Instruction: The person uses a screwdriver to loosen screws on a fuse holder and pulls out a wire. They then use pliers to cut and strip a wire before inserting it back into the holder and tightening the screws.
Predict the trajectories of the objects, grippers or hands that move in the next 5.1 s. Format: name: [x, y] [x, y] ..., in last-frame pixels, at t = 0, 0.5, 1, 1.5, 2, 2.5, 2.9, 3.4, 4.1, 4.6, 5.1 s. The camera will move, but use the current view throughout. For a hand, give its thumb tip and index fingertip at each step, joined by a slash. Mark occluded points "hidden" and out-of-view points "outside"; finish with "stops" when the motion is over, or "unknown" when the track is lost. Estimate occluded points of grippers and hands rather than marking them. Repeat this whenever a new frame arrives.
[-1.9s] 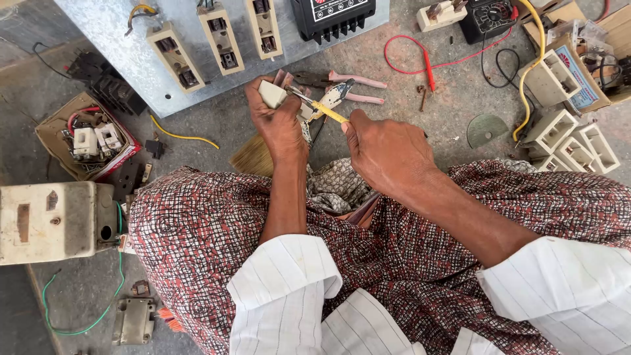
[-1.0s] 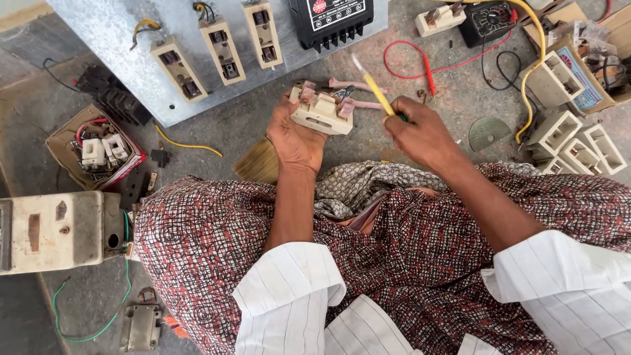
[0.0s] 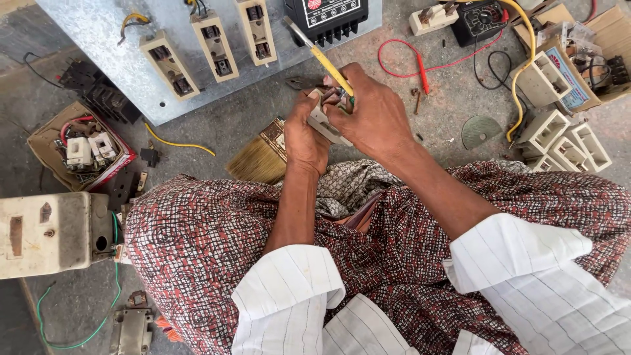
cream porcelain fuse carrier: [328, 118] [305, 107] [312, 110] [312, 113] [302, 117] [299, 117] [299, 118] [312, 122] [310, 119] [311, 121] [318, 121]
yellow screwdriver with green handle: [334, 71] [331, 121] [341, 121] [357, 110] [364, 120] [364, 134] [351, 117] [331, 109] [333, 120] [357, 116] [354, 145]
left hand: [311, 97]/[322, 90] [271, 87]/[290, 80] [280, 89]/[288, 87] [278, 88]/[291, 86] [259, 81]/[306, 94] [258, 82]/[310, 93] [260, 82]/[305, 91] [280, 76]/[318, 89] [280, 79]/[311, 89] [273, 81]/[323, 93] [280, 88]/[312, 96]
right hand: [328, 108]/[338, 82] [347, 128]/[362, 135] [358, 126]/[362, 141] [374, 116]/[380, 136] [371, 126]/[380, 133] [375, 140]/[396, 146] [346, 141]/[340, 130] [325, 134]/[325, 126] [326, 139]/[323, 126] [358, 116]/[345, 122] [361, 143]/[358, 137]

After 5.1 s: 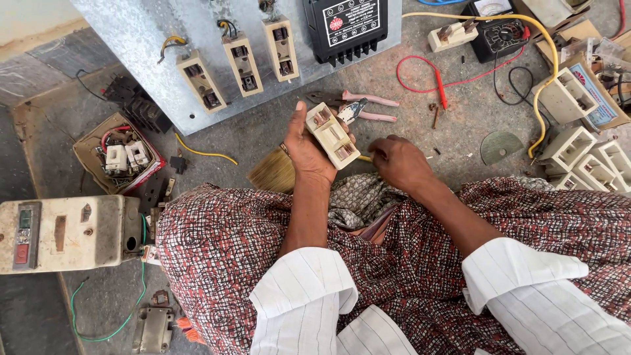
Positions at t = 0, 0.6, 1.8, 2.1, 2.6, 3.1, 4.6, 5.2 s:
cream porcelain fuse carrier: [332, 135] [365, 142] [394, 170] [394, 170] [394, 170] [365, 166] [393, 134] [393, 134]
yellow screwdriver with green handle: [367, 159] hidden [462, 158] stops
cream porcelain fuse carrier: [453, 35] [453, 35] [453, 35] [432, 29] [436, 40] [405, 122] [434, 118] [428, 123]
short black wire with bare copper end: hidden hidden [299, 192] [299, 192] [299, 192] [299, 192] [351, 141] [401, 144]
left hand: [297, 104]/[328, 111] [355, 137]/[349, 121] [386, 126]/[381, 96] [394, 113]/[388, 74] [382, 131]/[375, 92] [378, 174]/[353, 135] [345, 154]/[339, 143] [386, 160]/[388, 150]
right hand: [374, 156]/[371, 150] [370, 166]/[377, 144] [387, 108]/[387, 93] [391, 78]/[387, 29] [408, 70]/[416, 39] [370, 148]/[385, 128] [406, 146]/[407, 137] [395, 147]/[391, 143]

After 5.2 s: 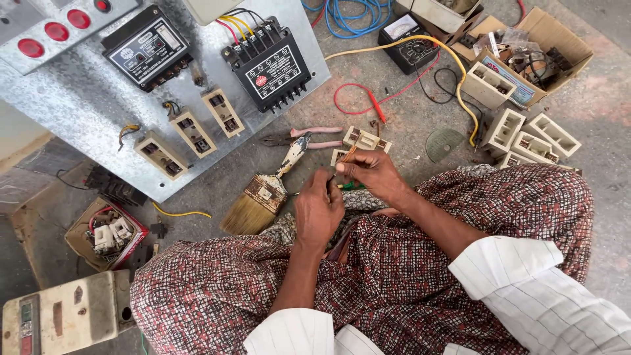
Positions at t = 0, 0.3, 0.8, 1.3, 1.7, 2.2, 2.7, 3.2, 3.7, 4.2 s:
short black wire with bare copper end: [338, 168] [329, 173] [326, 176] [329, 177] [331, 179] [324, 176] [327, 171] [323, 173] [325, 172] [332, 174]
left hand: [331, 184]/[329, 175] [327, 184]/[331, 179] [327, 183]/[328, 180] [330, 184]/[331, 171] [331, 183]/[331, 173] [325, 177]/[327, 175] [330, 174]/[331, 173] [326, 172]/[328, 172] [327, 172]/[329, 173] [335, 174]/[339, 176]

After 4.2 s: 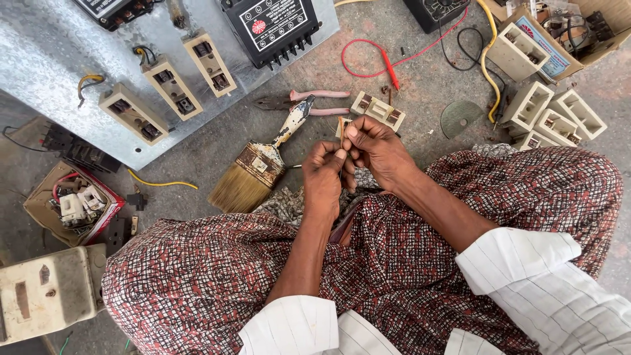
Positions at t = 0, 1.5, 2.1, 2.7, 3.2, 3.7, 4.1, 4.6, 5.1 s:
short black wire with bare copper end: [341, 148] [319, 148] [320, 150] [321, 150] [306, 145] [320, 140] [323, 147] [326, 155] [329, 164]
thin copper wire strand: hidden hidden hidden [337, 141] [403, 92] [356, 127] [346, 135] [350, 138] [358, 135]
left hand: [343, 148]/[347, 150] [330, 146]/[330, 145] [331, 147]/[329, 146] [333, 145]/[335, 149] [316, 149]/[316, 148] [305, 128]/[311, 115] [344, 145]/[342, 129] [353, 143]/[351, 131] [363, 141]/[361, 139]
right hand: [349, 130]/[349, 138] [339, 141]/[339, 133] [341, 135]/[338, 133] [344, 135]/[340, 140] [408, 81]/[407, 89] [366, 115]/[366, 122] [355, 124]/[351, 126] [354, 126]/[354, 128] [357, 124]/[359, 123]

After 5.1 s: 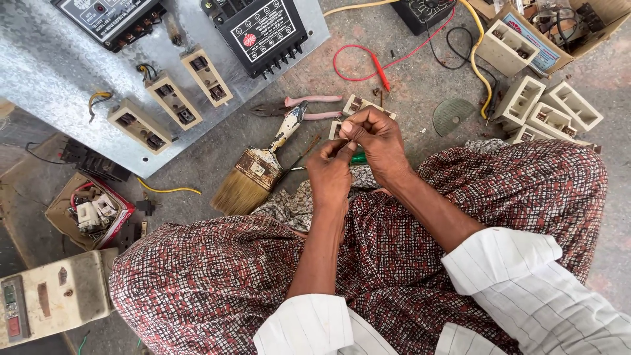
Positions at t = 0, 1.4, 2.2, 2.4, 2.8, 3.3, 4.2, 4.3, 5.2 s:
thin copper wire strand: [348, 138] [337, 133] [332, 144] [330, 149] [329, 149] [325, 153] [341, 150] [338, 149] [327, 147]
left hand: [353, 144]/[351, 141] [335, 142]/[339, 142] [333, 150]/[339, 153] [327, 150]/[332, 156] [314, 156]/[317, 151] [310, 163]/[315, 155] [319, 168]/[328, 168] [318, 165]/[329, 162] [297, 154]/[305, 150]
right hand: [346, 127]/[348, 126] [346, 130]/[336, 122] [349, 143]/[336, 121] [343, 153]/[333, 142] [344, 138]/[343, 153] [329, 151]/[332, 164] [353, 126]/[340, 135] [339, 139]/[334, 151] [340, 148]/[345, 166]

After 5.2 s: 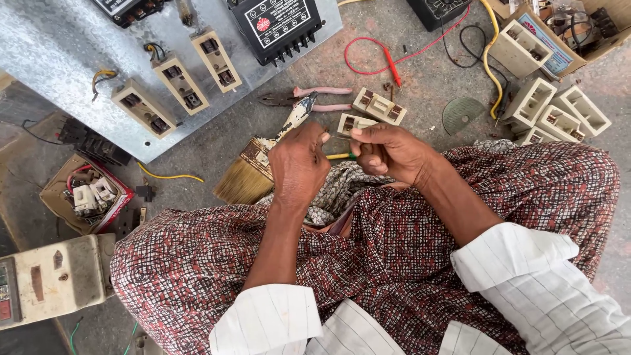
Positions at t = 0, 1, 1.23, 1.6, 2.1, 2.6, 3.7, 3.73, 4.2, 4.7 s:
left hand: [308, 142]/[318, 138] [309, 140]/[317, 145] [325, 144]/[333, 150] [318, 147]/[332, 151] [306, 150]/[317, 150] [312, 152]/[326, 152] [307, 147]/[316, 149] [309, 149]/[318, 149] [299, 154]/[306, 144] [333, 152]/[332, 121]
right hand: [354, 138]/[358, 156] [344, 135]/[350, 159] [360, 119]/[349, 132] [359, 127]/[341, 132] [347, 136]/[348, 160] [364, 121]/[359, 135] [365, 122]/[377, 146] [365, 122]/[377, 145] [368, 115]/[375, 139] [339, 136]/[354, 145]

